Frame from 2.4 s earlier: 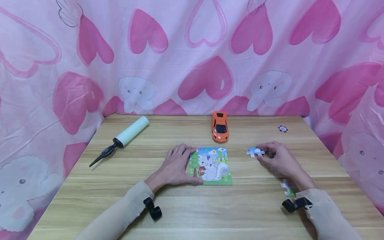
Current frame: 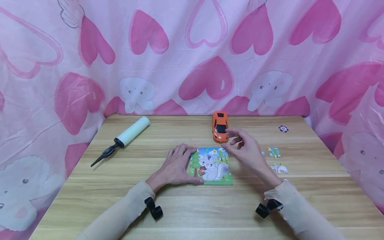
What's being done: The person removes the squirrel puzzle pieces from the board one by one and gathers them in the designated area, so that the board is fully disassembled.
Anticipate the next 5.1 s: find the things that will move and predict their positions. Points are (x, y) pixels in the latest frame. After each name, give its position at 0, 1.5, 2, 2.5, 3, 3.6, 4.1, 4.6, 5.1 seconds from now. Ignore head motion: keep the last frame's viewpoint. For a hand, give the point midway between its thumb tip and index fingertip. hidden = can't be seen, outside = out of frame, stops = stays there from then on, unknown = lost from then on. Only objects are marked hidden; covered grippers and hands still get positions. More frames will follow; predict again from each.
squirrel face puzzle piece: (209, 162) (209, 162) (209, 162) (210, 162) (210, 161) (212, 159) (224, 149) (250, 145) (261, 153)
right hand: (226, 139) (210, 164) (210, 165) (210, 164) (211, 162) (213, 158) (227, 148) (252, 143) (264, 152)

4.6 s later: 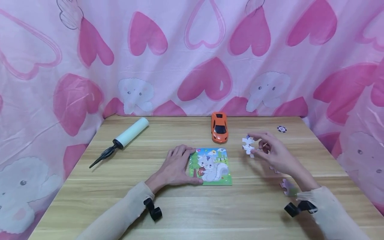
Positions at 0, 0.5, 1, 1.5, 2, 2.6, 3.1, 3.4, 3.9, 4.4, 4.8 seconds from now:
squirrel face puzzle piece: (248, 145) (260, 153) (260, 165) stops
right hand: (251, 144) (263, 153) (264, 165) (262, 167) (262, 167) (262, 166) (263, 162) (263, 159) (252, 151) (229, 153) (217, 160)

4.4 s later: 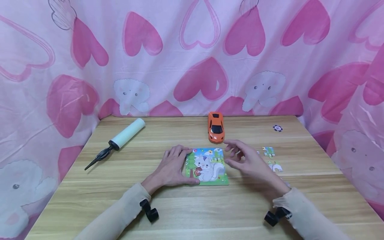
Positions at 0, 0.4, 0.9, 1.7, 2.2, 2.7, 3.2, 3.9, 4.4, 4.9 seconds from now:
squirrel body puzzle piece: (207, 175) (207, 175) (207, 175) (207, 175) (207, 175) (207, 175) (208, 173) (211, 167) (224, 155) (243, 150)
right hand: (226, 153) (213, 160) (208, 167) (205, 175) (204, 177) (203, 177) (205, 174) (210, 168) (222, 156) (242, 152)

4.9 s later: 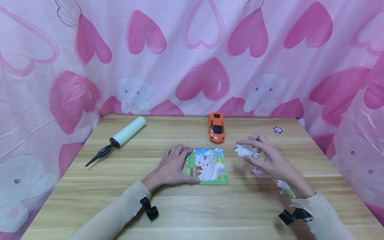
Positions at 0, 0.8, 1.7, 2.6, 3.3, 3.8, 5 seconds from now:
squirrel body puzzle piece: (244, 151) (263, 167) (265, 186) (264, 187) (263, 187) (267, 186) (267, 186)
right hand: (242, 152) (264, 167) (263, 188) (262, 189) (261, 182) (258, 172) (212, 137)

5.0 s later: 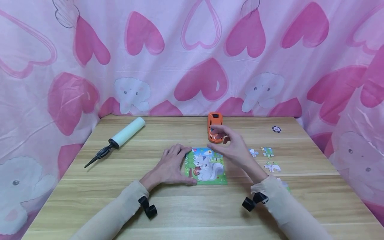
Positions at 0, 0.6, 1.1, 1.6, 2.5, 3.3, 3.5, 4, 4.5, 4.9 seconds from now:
right hand: (210, 137) (198, 148) (194, 157) (192, 157) (193, 158) (193, 158) (195, 157) (196, 156) stops

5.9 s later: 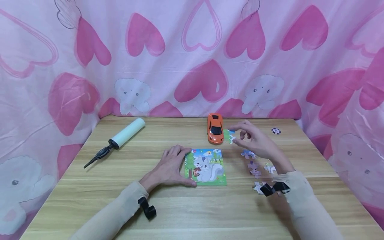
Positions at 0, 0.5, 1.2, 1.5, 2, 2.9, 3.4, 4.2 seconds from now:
green treetop corner puzzle piece: (229, 136) (235, 146) (232, 153) stops
right hand: (232, 136) (237, 146) (234, 154) (234, 154) (234, 154) (229, 142) (211, 143) (195, 159)

